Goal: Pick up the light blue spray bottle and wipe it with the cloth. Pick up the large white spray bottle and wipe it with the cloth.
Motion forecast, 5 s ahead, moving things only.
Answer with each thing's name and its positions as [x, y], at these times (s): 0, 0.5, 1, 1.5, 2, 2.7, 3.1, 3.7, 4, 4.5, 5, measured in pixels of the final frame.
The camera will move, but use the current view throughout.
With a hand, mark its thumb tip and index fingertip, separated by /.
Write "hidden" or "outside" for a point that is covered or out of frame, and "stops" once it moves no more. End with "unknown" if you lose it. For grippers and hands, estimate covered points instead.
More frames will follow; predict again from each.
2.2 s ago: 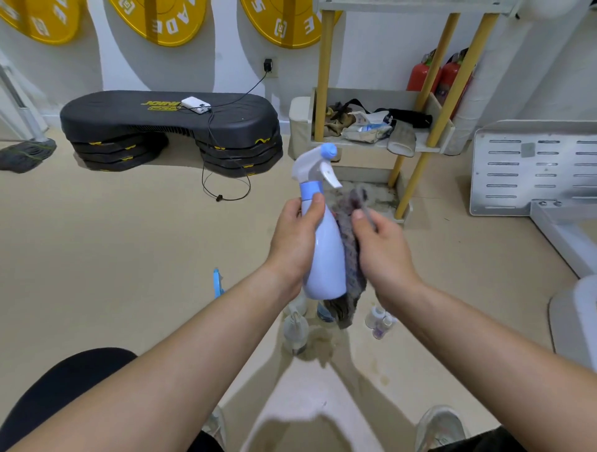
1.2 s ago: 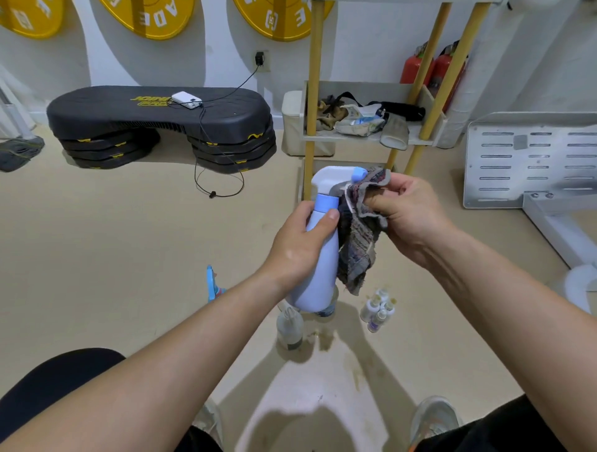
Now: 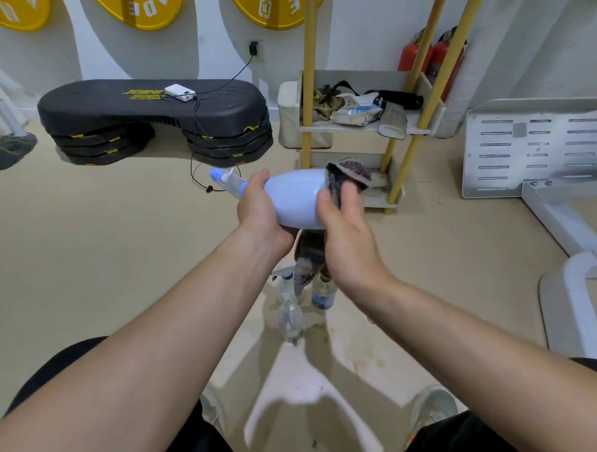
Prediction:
light blue spray bottle with white trigger: [289, 198] [309, 206] [330, 229] [265, 179] [285, 194] [310, 213] [276, 233] [208, 313] [197, 331] [188, 322] [199, 327]
gray striped cloth: [336, 200] [335, 247] [362, 244] [311, 202] [322, 218] [312, 287] [318, 293] [237, 355] [224, 365] [214, 347] [229, 362]
left hand: [273, 172]/[283, 184] [290, 173]/[290, 187] [340, 191]/[337, 196] [293, 172]/[290, 184] [274, 147]/[275, 165] [322, 177]/[311, 179] [274, 196]/[268, 215] [220, 308]/[205, 298] [206, 327]/[189, 324] [201, 320]/[186, 318] [205, 335]/[188, 338]
right hand: [320, 188]/[313, 187] [347, 172]/[337, 187] [366, 160]/[324, 204] [289, 241]/[282, 230] [312, 210]/[312, 225] [323, 205]/[307, 220] [288, 219]/[312, 254] [231, 319]/[219, 325] [219, 331]/[208, 336] [211, 325]/[204, 325] [228, 333]/[222, 344]

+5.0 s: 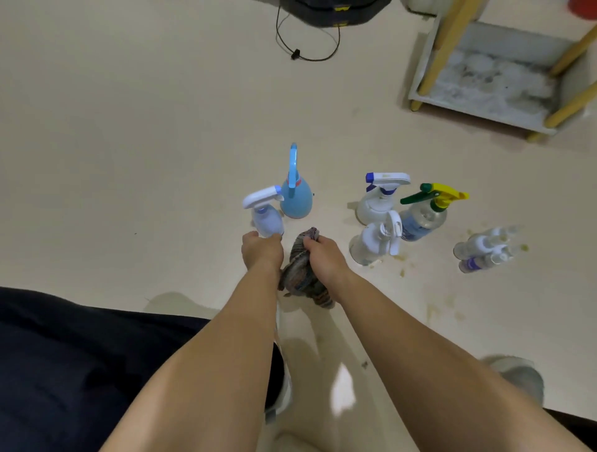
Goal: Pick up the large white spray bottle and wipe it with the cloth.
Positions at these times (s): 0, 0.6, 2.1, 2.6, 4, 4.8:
gray striped cloth: [303, 270] [409, 338] outside outside outside outside
large white spray bottle with teal label: [374, 241] [376, 238] [554, 195] [547, 141] [558, 137] [596, 101]
left hand: [277, 233]/[256, 230] [389, 249]/[376, 218] outside outside outside outside
right hand: [307, 239]/[298, 248] [414, 299]/[410, 317] outside outside outside outside

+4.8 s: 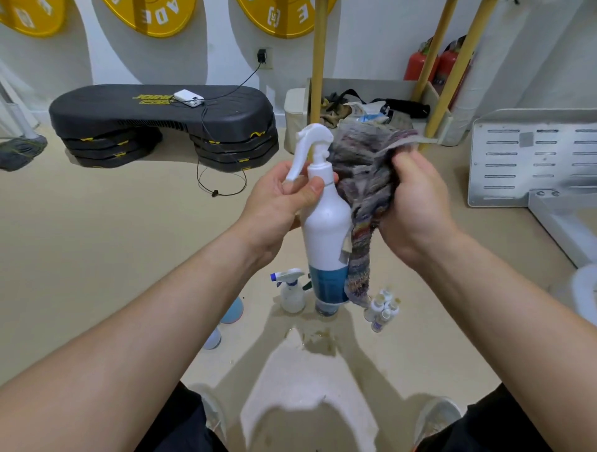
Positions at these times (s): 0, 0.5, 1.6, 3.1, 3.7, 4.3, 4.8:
gray striped cloth: [366, 191] [293, 215] [326, 194] [365, 301] [373, 260] [367, 250] [294, 207]
large white spray bottle with teal label: [326, 231] [285, 183] [321, 239] [334, 212] [342, 213] [344, 207] [290, 163]
left hand: [321, 185]/[317, 175] [278, 153]/[277, 157] [301, 178]/[303, 182] [312, 183]/[304, 180] [325, 179]/[338, 200] [356, 186]/[343, 198] [269, 133]/[302, 162]
right hand: [381, 150]/[359, 140] [300, 247]/[295, 225] [325, 202]/[316, 184] [361, 190]/[323, 206] [348, 151]/[334, 176] [358, 155]/[346, 180] [294, 236]/[283, 201]

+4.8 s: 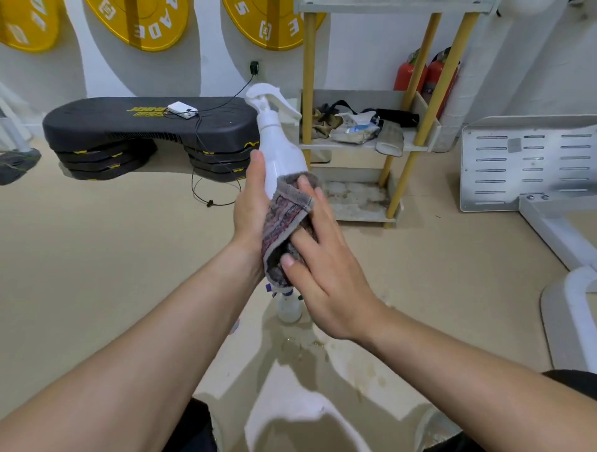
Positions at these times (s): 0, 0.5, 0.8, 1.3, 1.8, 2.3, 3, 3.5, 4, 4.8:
gray striped cloth: [285, 222] [330, 178] [326, 202] [314, 203] [346, 197] [304, 219] [347, 183] [325, 240] [277, 322] [157, 302]
large white spray bottle with teal label: [282, 177] [330, 235] [306, 192] [295, 170] [328, 221] [279, 189] [327, 221] [302, 207] [220, 216] [126, 269]
left hand: [260, 150]/[294, 175] [322, 192]/[338, 212] [296, 166]/[319, 189] [294, 163]/[311, 186] [332, 187]/[345, 197] [277, 161]/[297, 184] [313, 184]/[343, 193] [314, 189]/[311, 204] [223, 194]/[220, 200] [142, 261]/[120, 261]
right hand: [286, 251]/[275, 216] [330, 182]/[315, 165] [309, 222]/[305, 196] [308, 225]/[301, 191] [339, 169]/[321, 170] [300, 240]/[290, 213] [336, 175]/[328, 172] [328, 230]/[316, 225] [269, 258]/[256, 276] [149, 269]/[139, 275]

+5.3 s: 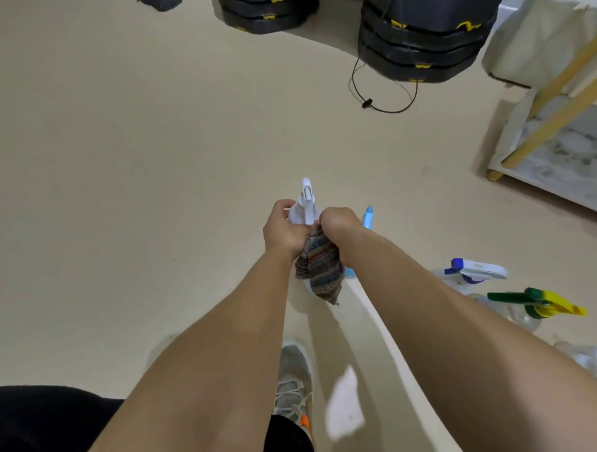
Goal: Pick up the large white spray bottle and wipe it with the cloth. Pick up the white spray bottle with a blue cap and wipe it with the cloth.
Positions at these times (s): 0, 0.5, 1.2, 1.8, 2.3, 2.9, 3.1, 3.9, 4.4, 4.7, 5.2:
gray striped cloth: [321, 263] [326, 264] [445, 363] [543, 432] [492, 390] [473, 381] [489, 389] hidden hidden hidden hidden
large white spray bottle with teal label: [304, 212] [303, 219] [317, 223] stops
white spray bottle with blue cap: [464, 278] [464, 278] [464, 278] [464, 278] [464, 278] [465, 287] [463, 294] outside outside outside outside
left hand: [315, 220]/[299, 207] [308, 218]/[295, 213] [388, 283]/[376, 282] [561, 404]/[573, 394] [473, 299]/[431, 269] [481, 285]/[467, 269] [478, 292]/[469, 279] outside unknown
right hand: [325, 217]/[322, 219] [333, 215]/[334, 216] [470, 312]/[461, 319] [581, 429]/[550, 413] [527, 386]/[511, 361] [498, 376]/[481, 355] [517, 384]/[497, 360] unknown

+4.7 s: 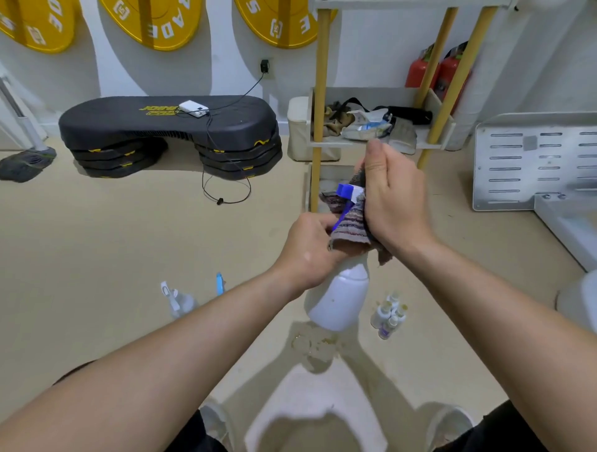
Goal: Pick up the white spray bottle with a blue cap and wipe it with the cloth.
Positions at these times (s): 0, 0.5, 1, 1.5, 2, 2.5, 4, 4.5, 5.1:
gray striped cloth: [354, 224] [363, 215] [331, 216] [316, 239] [299, 202] [366, 284] [330, 234] [333, 239] [333, 242]
white spray bottle with blue cap: [340, 278] [344, 271] [316, 225] [308, 221] [309, 196] [331, 233] [319, 207] [320, 200] [322, 210]
left hand: [363, 249]/[358, 242] [362, 242]/[361, 231] [314, 191]/[315, 190] [316, 187]/[316, 191] [306, 170]/[295, 180] [314, 182]/[315, 182] [316, 183]/[344, 186] [307, 170]/[333, 188] [305, 186]/[323, 199]
right hand: [373, 136]/[361, 171] [389, 140]/[361, 176] [334, 217]/[334, 186] [318, 224]/[319, 185] [334, 231]/[309, 207] [351, 228]/[334, 246] [332, 197]/[329, 163] [344, 201]/[347, 166] [347, 191]/[334, 174]

